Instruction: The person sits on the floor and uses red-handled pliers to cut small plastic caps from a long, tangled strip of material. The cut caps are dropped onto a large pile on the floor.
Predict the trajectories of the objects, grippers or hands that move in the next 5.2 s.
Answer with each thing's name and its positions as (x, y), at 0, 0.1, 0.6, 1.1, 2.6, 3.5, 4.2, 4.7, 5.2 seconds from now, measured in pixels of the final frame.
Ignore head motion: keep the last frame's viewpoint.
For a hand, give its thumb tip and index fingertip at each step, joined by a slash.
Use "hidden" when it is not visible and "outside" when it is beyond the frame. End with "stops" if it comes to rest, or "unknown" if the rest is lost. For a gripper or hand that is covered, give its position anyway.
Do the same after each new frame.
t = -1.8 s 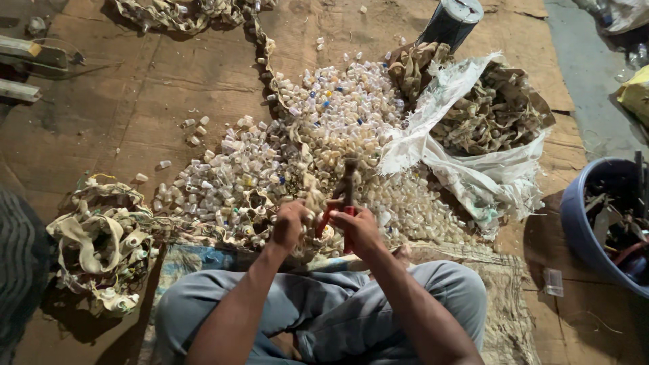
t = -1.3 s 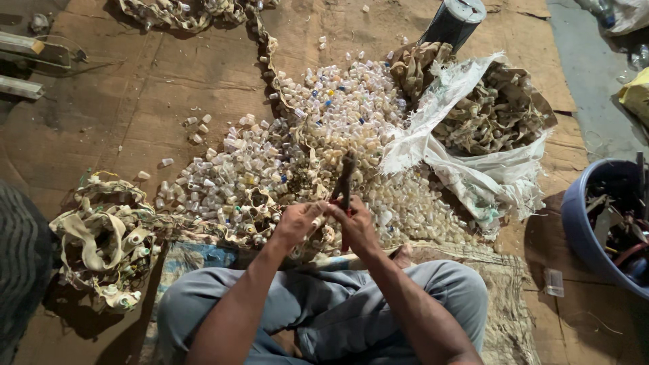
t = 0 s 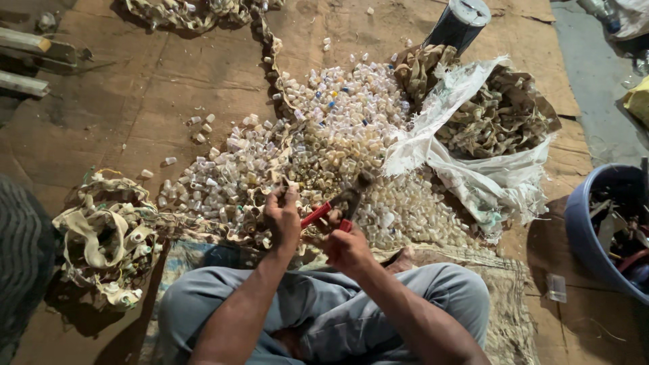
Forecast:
red-handled pliers: (343, 204) (347, 199) (324, 222) (326, 219) (345, 208) (350, 194) (347, 195) (353, 199) (340, 209)
long tangled strip with plastic caps: (284, 174) (284, 173) (285, 173) (286, 175) (288, 179) (320, 183) (325, 193) (292, 176) (293, 182)
left hand: (291, 187)/(289, 187) (292, 188)/(291, 190) (292, 185)/(292, 192) (297, 189)/(298, 196) (302, 196)/(300, 198) (324, 220)/(326, 213) (325, 209)/(326, 200) (302, 194)/(296, 196) (301, 195)/(294, 194)
right hand: (331, 239)/(335, 224) (338, 231)/(335, 217) (335, 244)/(324, 236) (338, 241)/(327, 232) (335, 212)/(327, 210) (334, 208)/(341, 202) (330, 209)/(338, 198) (347, 211)/(335, 199) (326, 220)/(320, 206)

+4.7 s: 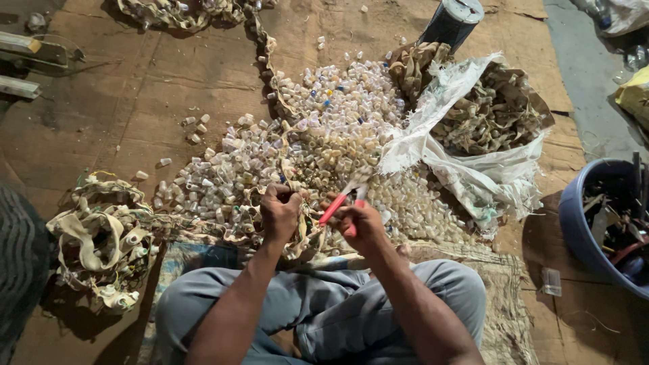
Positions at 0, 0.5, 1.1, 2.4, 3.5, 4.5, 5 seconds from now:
red-handled pliers: (350, 197) (337, 207) (342, 197) (326, 220) (321, 223) (338, 201) (350, 186)
long tangled strip with plastic caps: (288, 174) (289, 180) (275, 165) (296, 169) (266, 163) (281, 173) (318, 191)
left hand: (298, 192)/(292, 194) (297, 193)/(290, 192) (289, 187)/(278, 190) (299, 190)/(292, 191) (262, 176)/(257, 175) (290, 192)/(286, 188) (318, 211)/(315, 205)
right hand: (344, 209)/(332, 196) (323, 218)/(316, 204) (339, 231)/(334, 202) (336, 246)/(327, 207) (316, 239)/(319, 248) (331, 214)/(326, 215) (342, 211)/(337, 189)

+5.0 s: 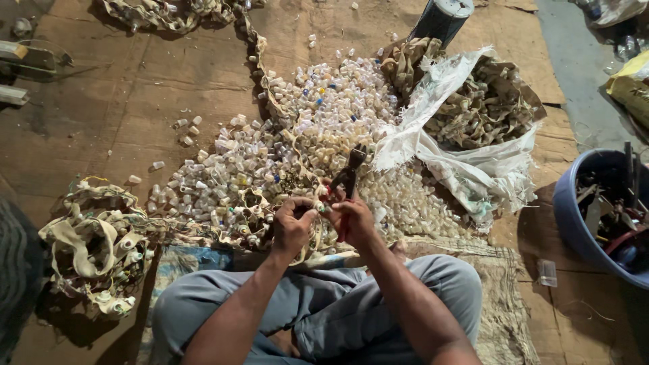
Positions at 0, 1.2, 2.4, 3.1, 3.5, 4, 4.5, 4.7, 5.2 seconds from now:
red-handled pliers: (346, 185) (343, 189) (330, 216) (334, 206) (314, 223) (313, 218) (313, 218) (315, 218) (318, 216)
long tangled strip with plastic caps: (314, 191) (303, 188) (262, 176) (271, 176) (272, 176) (274, 177) (278, 177) (279, 177) (271, 173)
left hand: (314, 210)/(311, 204) (315, 205)/(300, 197) (272, 190)/(264, 194) (287, 184)/(286, 186) (281, 180)/(279, 185) (286, 184)/(282, 189) (293, 187)/(288, 191) (293, 186)/(288, 190) (274, 180)/(272, 183)
right hand: (339, 210)/(333, 188) (324, 207)/(329, 204) (316, 231)/(304, 234) (334, 239)/(326, 212) (332, 250)/(315, 213) (326, 253)/(315, 212) (329, 249)/(317, 211) (324, 244)/(316, 214) (309, 230)/(318, 245)

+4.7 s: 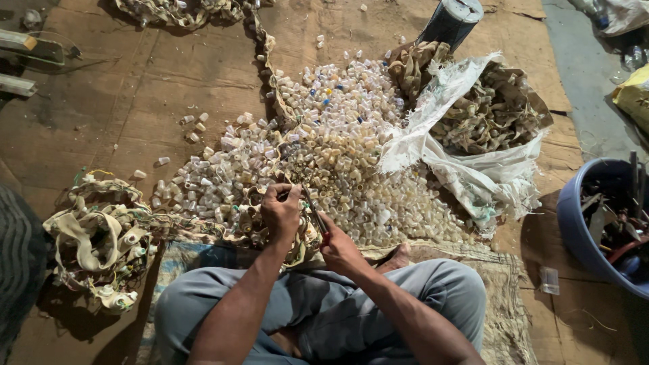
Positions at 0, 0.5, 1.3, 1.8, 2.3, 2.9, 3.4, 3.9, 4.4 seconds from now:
red-handled pliers: (317, 218) (321, 215) (327, 211) (353, 196) (318, 210) (314, 207) (307, 206) (304, 206) (309, 215)
long tangled strip with plastic caps: (283, 175) (275, 171) (274, 175) (301, 176) (295, 178) (281, 177) (270, 174) (277, 172) (282, 170)
left hand: (297, 185)/(292, 189) (278, 179)/(276, 181) (280, 190)/(279, 190) (301, 182)/(305, 186) (299, 186)/(302, 187) (280, 185)/(284, 183) (274, 182)/(277, 184) (280, 182)/(280, 184) (283, 182)/(283, 184)
right hand: (326, 243)/(319, 214) (312, 230)/(321, 245) (318, 221)/(317, 228) (347, 215)/(339, 203) (316, 226)/(306, 218) (323, 228)/(317, 223) (319, 234)/(308, 220) (319, 232)/(319, 204) (311, 238)/(308, 230)

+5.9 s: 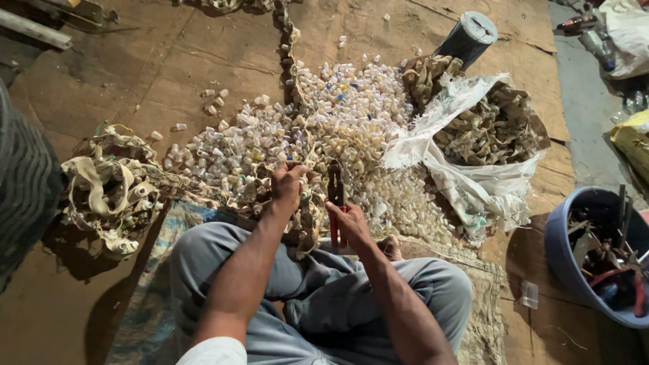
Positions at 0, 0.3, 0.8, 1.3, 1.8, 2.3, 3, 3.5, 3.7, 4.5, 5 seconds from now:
red-handled pliers: (336, 200) (345, 191) (340, 188) (364, 175) (361, 171) (336, 173) (381, 174) (332, 189) (330, 190) (332, 194) (332, 199)
long tangled strip with plastic caps: (303, 160) (307, 159) (301, 156) (320, 170) (331, 184) (319, 173) (299, 162) (294, 156) (296, 157) (299, 154) (315, 158)
left hand: (305, 166)/(305, 165) (308, 171)/(309, 176) (298, 166)/(298, 168) (312, 182)/(315, 178) (323, 197)/(325, 202) (322, 185)/(315, 174) (311, 166)/(290, 161) (310, 164)/(290, 163) (314, 164)/(292, 162) (316, 166)/(296, 157) (320, 170)/(309, 158)
right hand: (330, 203)/(333, 213) (338, 194)/(329, 202) (328, 192)/(325, 198) (356, 184)/(353, 175) (344, 192)/(352, 176) (333, 198)/(340, 171) (363, 195)/(379, 162) (350, 222)/(341, 187) (345, 224)/(340, 187) (344, 226)/(338, 190) (342, 209)/(332, 199)

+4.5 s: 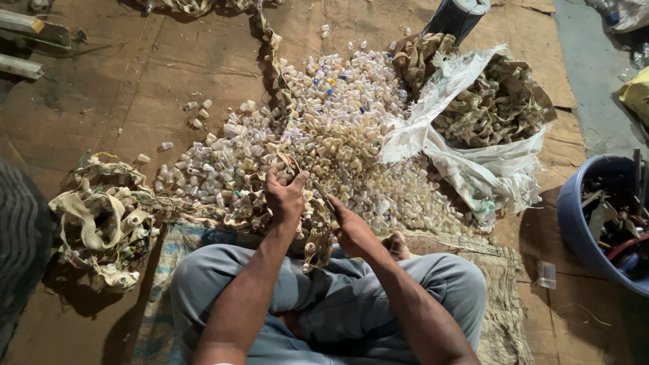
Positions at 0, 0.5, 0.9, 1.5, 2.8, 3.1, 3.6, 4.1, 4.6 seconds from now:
red-handled pliers: (326, 200) (326, 204) (323, 204) (323, 200) (357, 188) (343, 197) (338, 195) (354, 179) (336, 196)
long tangled strip with plastic caps: (287, 162) (304, 164) (306, 165) (292, 163) (296, 167) (302, 172) (295, 167) (288, 162) (278, 164)
left hand: (306, 173)/(285, 165) (310, 176)/(299, 165) (309, 177)/(301, 163) (299, 169)/(291, 159) (297, 179)/(296, 164) (297, 187)/(306, 179) (295, 173)/(300, 178) (291, 170)/(294, 180) (281, 167)/(289, 175)
right hand: (341, 231)/(331, 195) (338, 213)/(327, 203) (337, 236)/(325, 206) (320, 217)/(319, 220) (350, 194)/(348, 193) (339, 208)/(342, 206) (339, 212)/(346, 213) (340, 194)/(334, 197) (324, 213)/(316, 216)

